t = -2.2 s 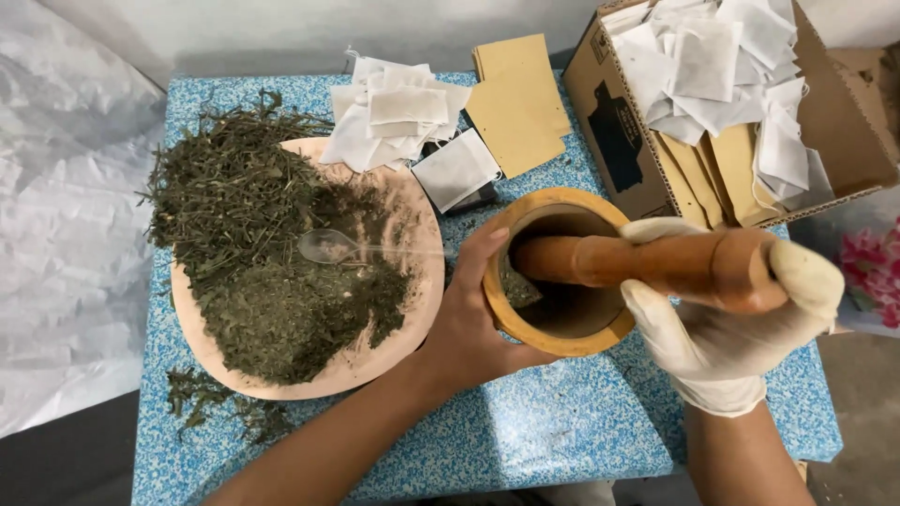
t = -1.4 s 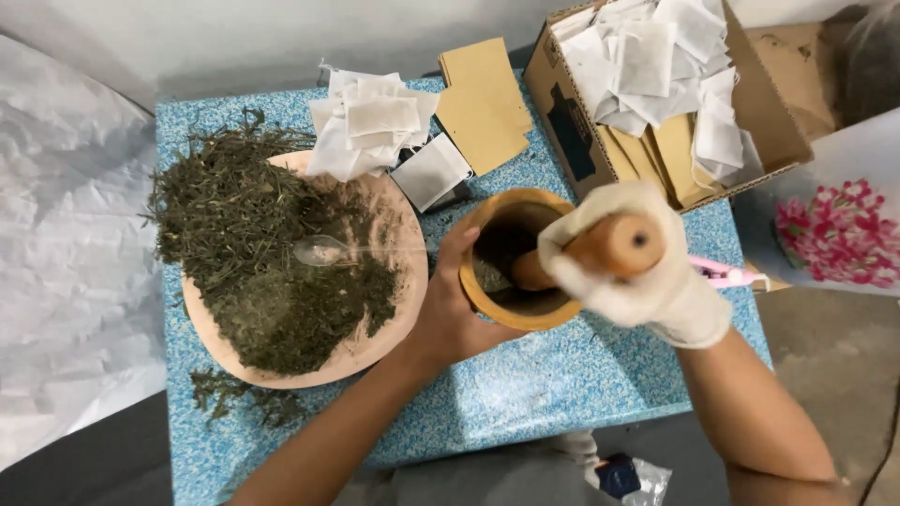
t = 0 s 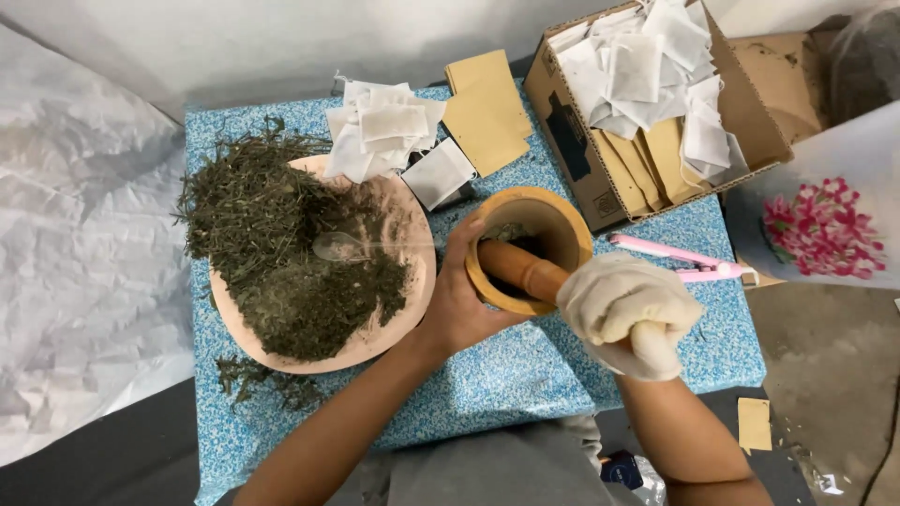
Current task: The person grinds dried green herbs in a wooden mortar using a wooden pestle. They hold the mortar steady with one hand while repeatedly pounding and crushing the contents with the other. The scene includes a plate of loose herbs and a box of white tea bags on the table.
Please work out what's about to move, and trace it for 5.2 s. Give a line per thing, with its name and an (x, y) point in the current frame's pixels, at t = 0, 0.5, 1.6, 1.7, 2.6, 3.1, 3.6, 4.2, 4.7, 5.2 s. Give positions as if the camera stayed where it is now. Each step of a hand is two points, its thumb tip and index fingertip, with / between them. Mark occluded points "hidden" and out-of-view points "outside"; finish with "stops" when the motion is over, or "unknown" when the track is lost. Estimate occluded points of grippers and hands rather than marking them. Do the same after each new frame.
wooden pestle: (560, 287) (501, 237) (505, 283) (477, 239) (528, 293) (536, 210) (535, 289) (527, 205) (575, 274) (476, 235)
wooden mortar: (529, 252) (523, 270) (533, 247) (531, 255) stops
left hand: (541, 304)/(478, 222) (551, 310)/(491, 226) (538, 305)/(474, 226) (548, 304)/(479, 225) (517, 302)/(451, 225) (545, 316)/(470, 227) (535, 315)/(454, 211) (543, 307)/(474, 211) (545, 309)/(492, 206) (539, 314)/(487, 212)
right hand: (625, 319)/(593, 349) (465, 200)/(467, 223) (461, 294)/(472, 329) (407, 232)/(431, 238) (533, 390)/(500, 370) (531, 106)/(516, 121) (542, 362)/(552, 371) (478, 116)/(486, 137) (690, 291)/(655, 319) (383, 222)/(438, 197)

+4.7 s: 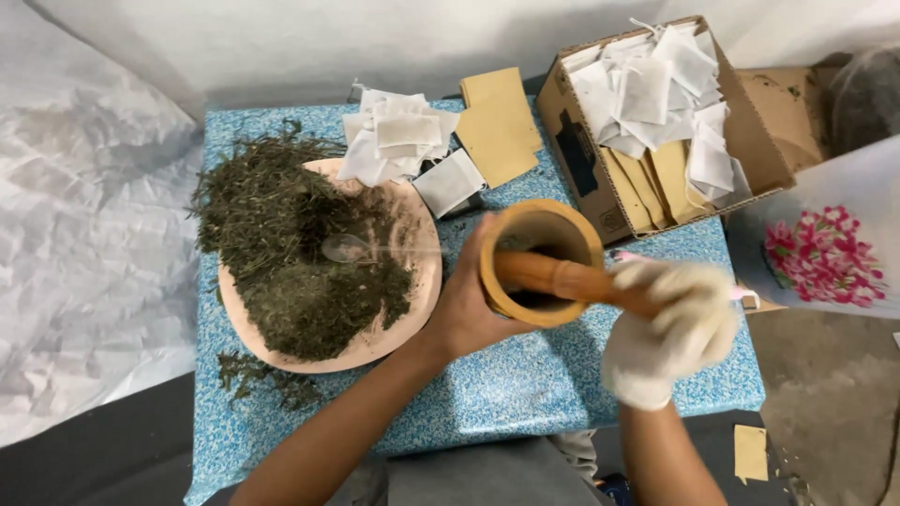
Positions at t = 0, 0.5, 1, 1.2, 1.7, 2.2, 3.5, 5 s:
wooden pestle: (582, 282) (486, 240) (579, 249) (581, 278) (518, 264) (574, 225) (570, 265) (573, 281)
left hand: (549, 318)/(502, 214) (543, 322)/(496, 220) (550, 313)/(477, 211) (552, 319)/(480, 214) (513, 287)/(492, 220) (542, 322)/(487, 217) stops
right hand: (695, 303)/(659, 330) (398, 222)/(451, 201) (658, 163)/(638, 205) (672, 274)/(636, 296) (404, 294)/(466, 298) (604, 111)/(587, 167) (619, 299)/(635, 324) (618, 316)/(619, 327)

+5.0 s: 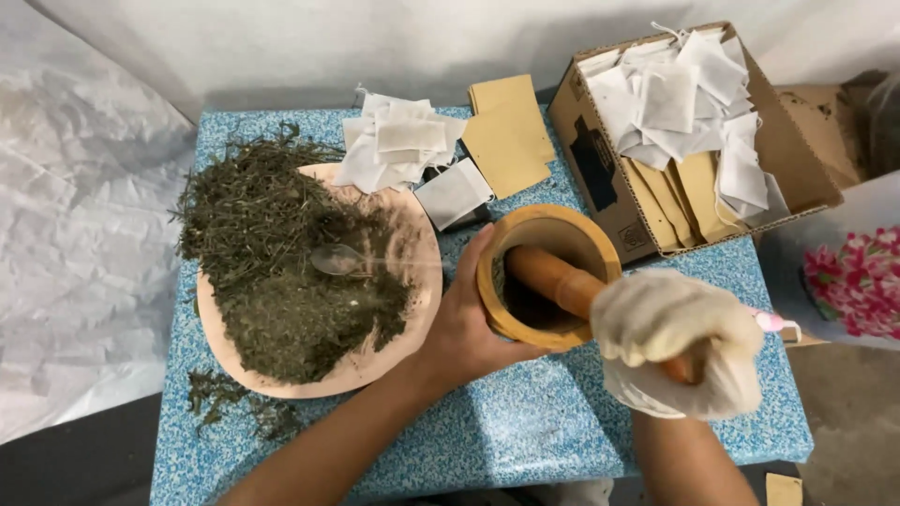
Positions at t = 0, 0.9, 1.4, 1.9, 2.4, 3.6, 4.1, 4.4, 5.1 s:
wooden pestle: (593, 301) (602, 261) (617, 259) (609, 254) (622, 259) (596, 255) (584, 238) (575, 250) (610, 239)
right hand: (650, 346)/(653, 361) (627, 302)/(657, 270) (661, 294)/(684, 275) (631, 292)/(672, 255) (635, 277)/(676, 254) (593, 261)/(637, 253) (538, 265)/(556, 220) (529, 269)/(538, 241) (562, 247)/(577, 229)

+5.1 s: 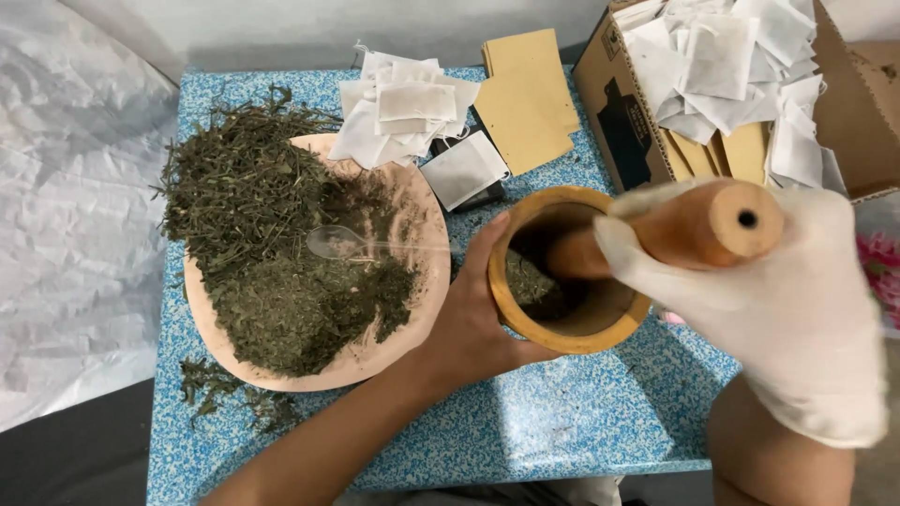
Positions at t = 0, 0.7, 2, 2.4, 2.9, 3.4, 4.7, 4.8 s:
wooden pestle: (661, 235) (638, 233) (624, 280) (617, 276) (645, 292) (637, 256) (660, 247) (626, 261)
right hand: (599, 243)/(618, 220) (586, 230)/(601, 224) (571, 306)/(564, 262) (568, 305)/(567, 260) (586, 325)/(583, 270) (579, 278)/(589, 233) (600, 286)/(614, 224) (590, 306)/(586, 239)

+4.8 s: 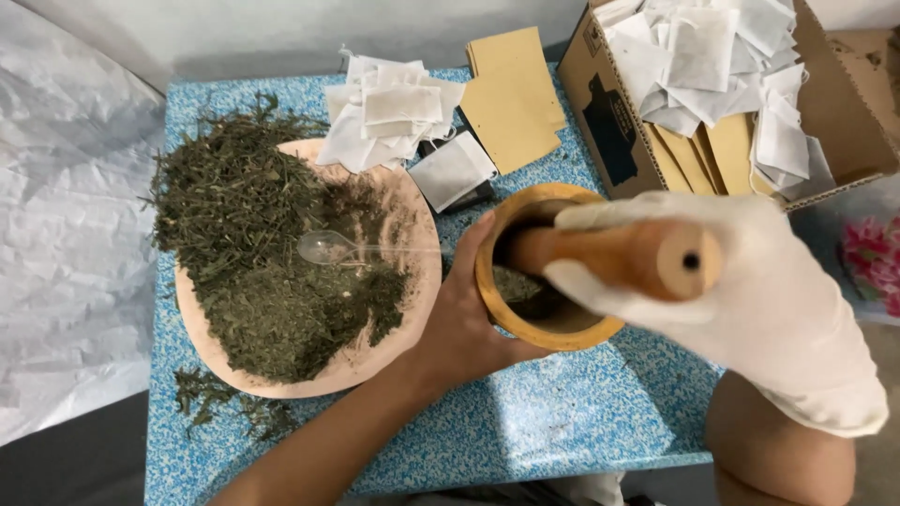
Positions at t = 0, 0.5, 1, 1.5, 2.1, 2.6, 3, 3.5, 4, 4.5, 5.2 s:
wooden pestle: (612, 254) (613, 275) (629, 267) (639, 263) (596, 270) (619, 277) (623, 267) (640, 254) (621, 230) (609, 262) (625, 250)
right hand: (577, 301)/(572, 234) (572, 312)/(584, 272) (578, 304)/(617, 298) (580, 303)/(580, 240) (557, 311)/(548, 244) (574, 318)/(568, 255) (570, 295)/(571, 261) (583, 287)/(601, 226) (570, 264)/(601, 221) (562, 296)/(569, 246) (570, 289)/(583, 228)

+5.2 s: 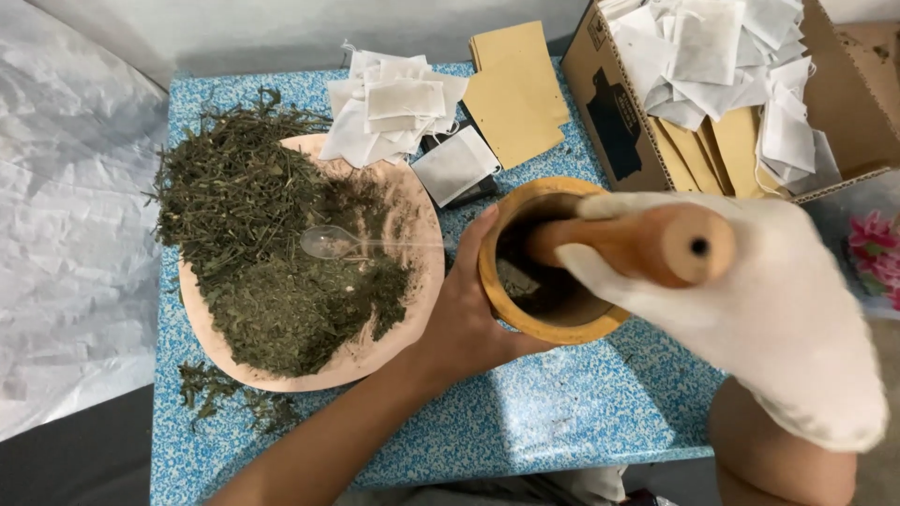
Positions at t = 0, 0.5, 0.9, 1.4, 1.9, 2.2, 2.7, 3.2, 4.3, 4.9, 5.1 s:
wooden pestle: (630, 243) (603, 260) (604, 258) (616, 261) (628, 246) (608, 253) (626, 260) (638, 233) (634, 238) (626, 238) (644, 211)
wooden mortar: (558, 260) (559, 263) (560, 263) (557, 261) (558, 262) (559, 264) (556, 262) (557, 262) (551, 256) (565, 238) (562, 250)
left hand: (562, 340)/(490, 216) (563, 343)/(490, 216) (561, 344)/(490, 215) (562, 340)/(490, 217) (560, 343)/(488, 217) (560, 343)/(490, 217) (559, 343)/(488, 216) (560, 342)/(488, 217) (573, 348)/(481, 232) (599, 332)/(560, 149) (570, 353)/(569, 161)
right hand: (575, 283)/(588, 222) (564, 296)/(560, 235) (557, 285)/(564, 243) (569, 274)/(586, 259) (583, 261)/(640, 283) (552, 276)/(562, 242) (571, 280)/(580, 251) (578, 257)/(599, 214) (575, 261)/(602, 247) (578, 262)/(580, 202) (590, 236)/(673, 262)

